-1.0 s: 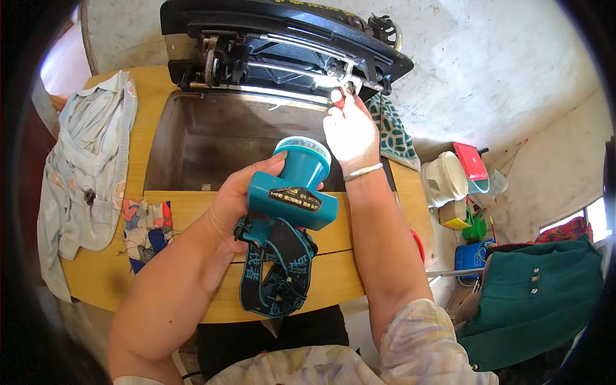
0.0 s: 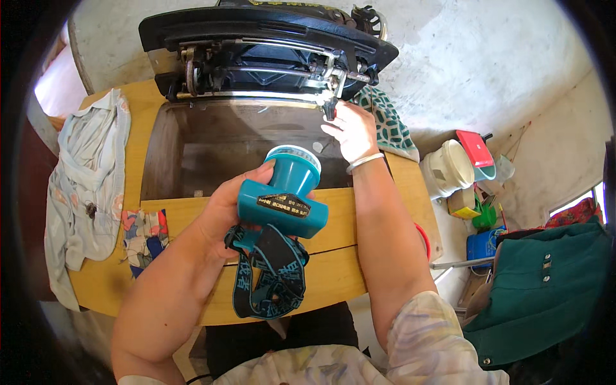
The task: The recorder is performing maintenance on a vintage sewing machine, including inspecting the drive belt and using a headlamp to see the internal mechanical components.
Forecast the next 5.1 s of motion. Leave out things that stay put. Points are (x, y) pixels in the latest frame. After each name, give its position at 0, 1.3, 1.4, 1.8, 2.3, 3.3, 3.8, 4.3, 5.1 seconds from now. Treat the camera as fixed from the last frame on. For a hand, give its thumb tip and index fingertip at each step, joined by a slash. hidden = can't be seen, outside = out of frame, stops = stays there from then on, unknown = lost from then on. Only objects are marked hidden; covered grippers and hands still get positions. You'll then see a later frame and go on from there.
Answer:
teal headlamp with strap: (285, 196) (236, 149) (237, 145) (229, 133) (242, 145) (246, 136) (231, 142) (233, 141) (204, 118)
left hand: (268, 163)/(298, 177) (208, 130)/(237, 134) (207, 128)/(236, 131) (195, 123)/(226, 119) (212, 131)/(238, 139) (206, 125)/(241, 117) (198, 123)/(236, 113) (198, 120)/(240, 108) (169, 112)/(202, 90)
right hand: (326, 113)/(326, 108) (268, 110)/(278, 83) (268, 110)/(279, 83) (246, 118)/(254, 88) (256, 102)/(248, 94) (238, 86)/(232, 69) (229, 75)/(222, 54) (246, 82)/(241, 55) (224, 88)/(210, 35)

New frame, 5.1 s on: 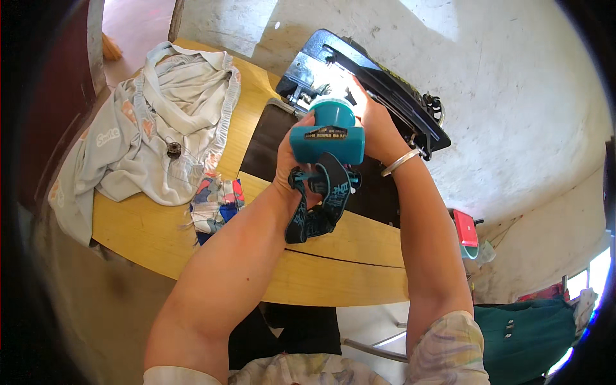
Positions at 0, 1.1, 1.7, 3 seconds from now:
teal headlamp with strap: (328, 135) (363, 187) (363, 195) (353, 207)
left hand: (301, 113)/(334, 113) (360, 159)/(369, 176) (366, 170)/(374, 183) (365, 181)/(366, 193)
right hand: (343, 119)/(350, 74) (390, 163)/(415, 130) (395, 163)/(418, 132) (412, 159)/(417, 141)

